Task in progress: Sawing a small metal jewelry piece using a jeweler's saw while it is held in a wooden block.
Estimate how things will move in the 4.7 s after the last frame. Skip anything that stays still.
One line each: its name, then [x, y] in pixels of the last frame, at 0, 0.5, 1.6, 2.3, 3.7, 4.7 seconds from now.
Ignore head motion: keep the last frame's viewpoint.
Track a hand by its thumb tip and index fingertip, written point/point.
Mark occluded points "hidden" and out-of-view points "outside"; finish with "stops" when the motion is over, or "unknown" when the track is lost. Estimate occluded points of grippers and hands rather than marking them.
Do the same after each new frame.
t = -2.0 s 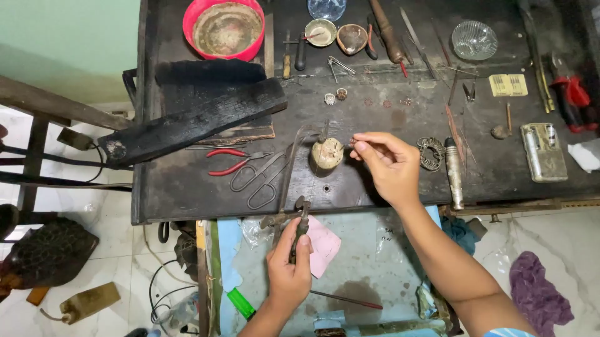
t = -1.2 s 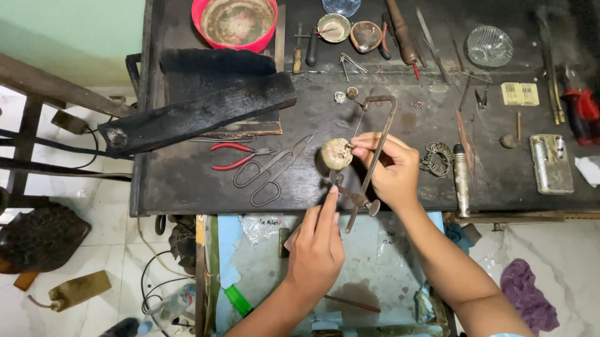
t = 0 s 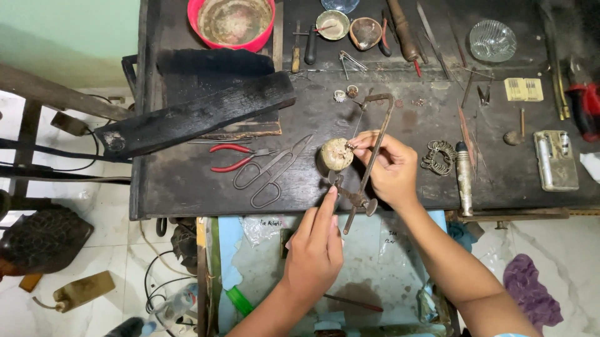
metal-framed jeweler's saw: [368, 170] [369, 171] [375, 166] [380, 165] [380, 158] [372, 162]
left hand: [332, 219]/[332, 191] [332, 219]/[333, 191] [337, 214]/[339, 185] [337, 212]/[340, 183] [339, 207]/[340, 179] [333, 207]/[336, 180]

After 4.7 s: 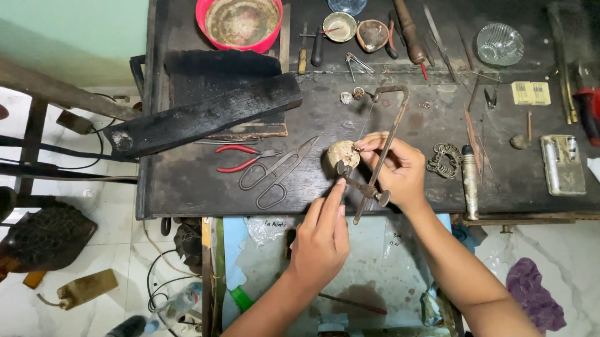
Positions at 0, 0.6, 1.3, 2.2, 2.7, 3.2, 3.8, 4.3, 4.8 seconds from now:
metal-framed jeweler's saw: [379, 165] [380, 165] [381, 162] [386, 162] [388, 168] [382, 181] [384, 194] [392, 175] [390, 179]
left hand: [339, 209]/[342, 182] [339, 208]/[342, 183] [343, 211]/[344, 182] [345, 213]/[346, 182] [341, 213]/[344, 185] [335, 230]/[337, 200] [328, 242]/[336, 214] [336, 226]/[344, 193] [335, 229]/[342, 198]

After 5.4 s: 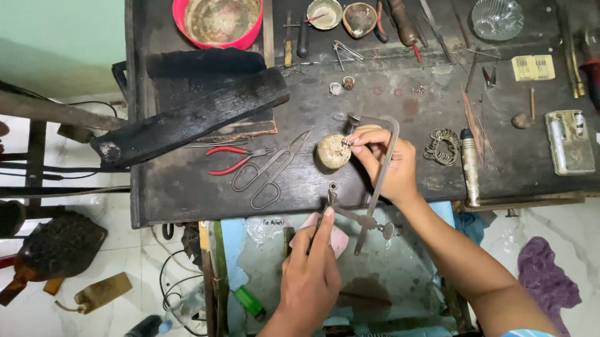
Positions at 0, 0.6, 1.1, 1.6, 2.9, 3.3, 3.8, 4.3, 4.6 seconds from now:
metal-framed jeweler's saw: [377, 192] [383, 172] [374, 187] [364, 191] [298, 167] [297, 167] [297, 164] [274, 170] [282, 169]
small metal jewelry piece: [346, 141] [346, 141] [346, 142] [347, 141] [347, 142] [347, 142] [347, 142] [350, 143] [375, 140]
left hand: [322, 244]/[329, 215] [331, 226]/[336, 194] [325, 233]/[329, 206] [321, 241]/[324, 213] [315, 234]/[316, 207] [312, 232]/[314, 207] [314, 229]/[316, 203] [297, 239]/[297, 209] [304, 231]/[302, 205]
right hand: [353, 146]/[357, 145] [354, 144]/[356, 145] [353, 146]/[356, 147] [354, 146]/[356, 146] [354, 145]/[357, 147] [354, 145]/[357, 146] [355, 144]/[358, 146] [354, 146]/[356, 146] [380, 147]/[397, 141]

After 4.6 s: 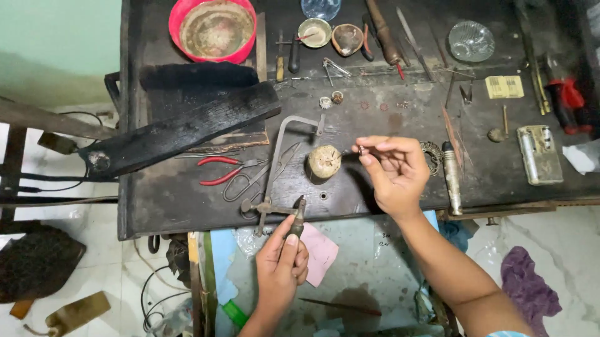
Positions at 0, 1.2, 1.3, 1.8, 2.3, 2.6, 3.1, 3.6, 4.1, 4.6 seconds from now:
metal-framed jeweler's saw: [272, 178] [270, 178] [270, 178] [271, 178] [273, 179] [282, 182] [343, 193] [353, 190] [352, 190] [348, 189]
small metal jewelry piece: [362, 150] [375, 203] [375, 202] [361, 176] [346, 150] [338, 150] stops
left hand: [294, 239]/[292, 214] [295, 238]/[292, 214] [295, 238]/[293, 214] [297, 239]/[294, 214] [298, 239]/[294, 214] [300, 241]/[295, 218] [312, 242]/[309, 215] [317, 235]/[316, 209] stops
right hand: [366, 156]/[382, 151] [374, 215]/[414, 200] [374, 215]/[410, 199] [362, 182]/[367, 180] [351, 153]/[351, 149] [345, 155]/[344, 152] stops

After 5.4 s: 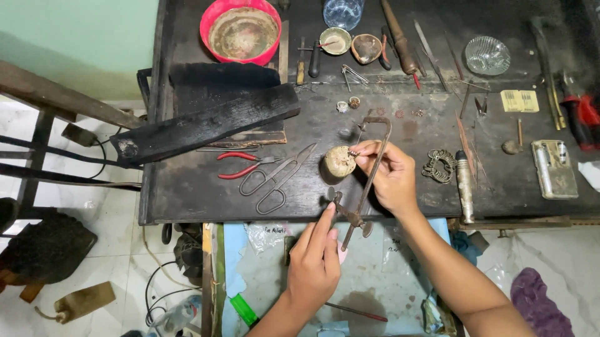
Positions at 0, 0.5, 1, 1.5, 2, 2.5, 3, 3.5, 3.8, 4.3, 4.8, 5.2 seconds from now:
metal-framed jeweler's saw: [367, 190] [365, 189] [379, 173] [383, 167] [386, 167] [381, 175] [376, 187] [376, 191] [374, 204] [382, 188] [378, 195] [377, 197]
left hand: [332, 233]/[331, 206] [328, 232]/[329, 205] [337, 217]/[338, 190] [342, 209]/[342, 181] [340, 210]/[342, 181] [334, 221]/[337, 190] [329, 231]/[331, 201] [327, 231]/[331, 203] [319, 251]/[329, 219] [337, 236]/[335, 201] [326, 238]/[333, 209] [326, 239]/[332, 209]

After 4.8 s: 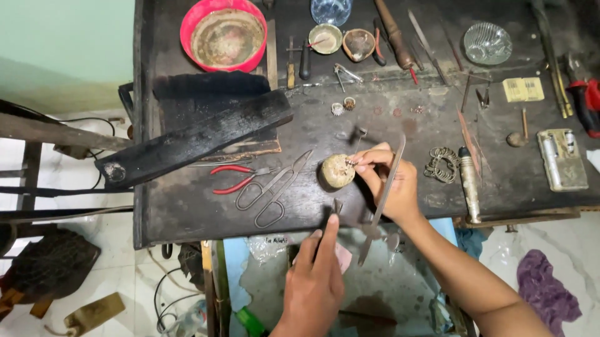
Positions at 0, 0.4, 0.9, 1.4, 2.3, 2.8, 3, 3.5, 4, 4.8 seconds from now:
metal-framed jeweler's saw: [381, 204] [379, 206] [373, 214] [332, 178] [300, 185] [299, 183] [300, 181] [290, 189] [289, 192] [286, 193]
small metal jewelry piece: [350, 161] [350, 161] [350, 161] [350, 161] [351, 160] [351, 160] [350, 159] [350, 158] [362, 157] [386, 182]
left hand: [329, 252]/[334, 222] [329, 253]/[333, 222] [325, 262]/[328, 233] [326, 245]/[326, 222] [317, 251]/[319, 225] [316, 249]/[319, 225] [315, 246]/[320, 221] [306, 251]/[311, 227] stops
right hand: [359, 163]/[360, 163] [359, 164]/[360, 163] [358, 165]/[358, 165] [359, 164]/[359, 163] [358, 165]/[359, 164] [358, 164]/[359, 163] [358, 164]/[360, 163] [358, 163]/[360, 162] [367, 162]/[376, 159] [387, 190]/[420, 181]

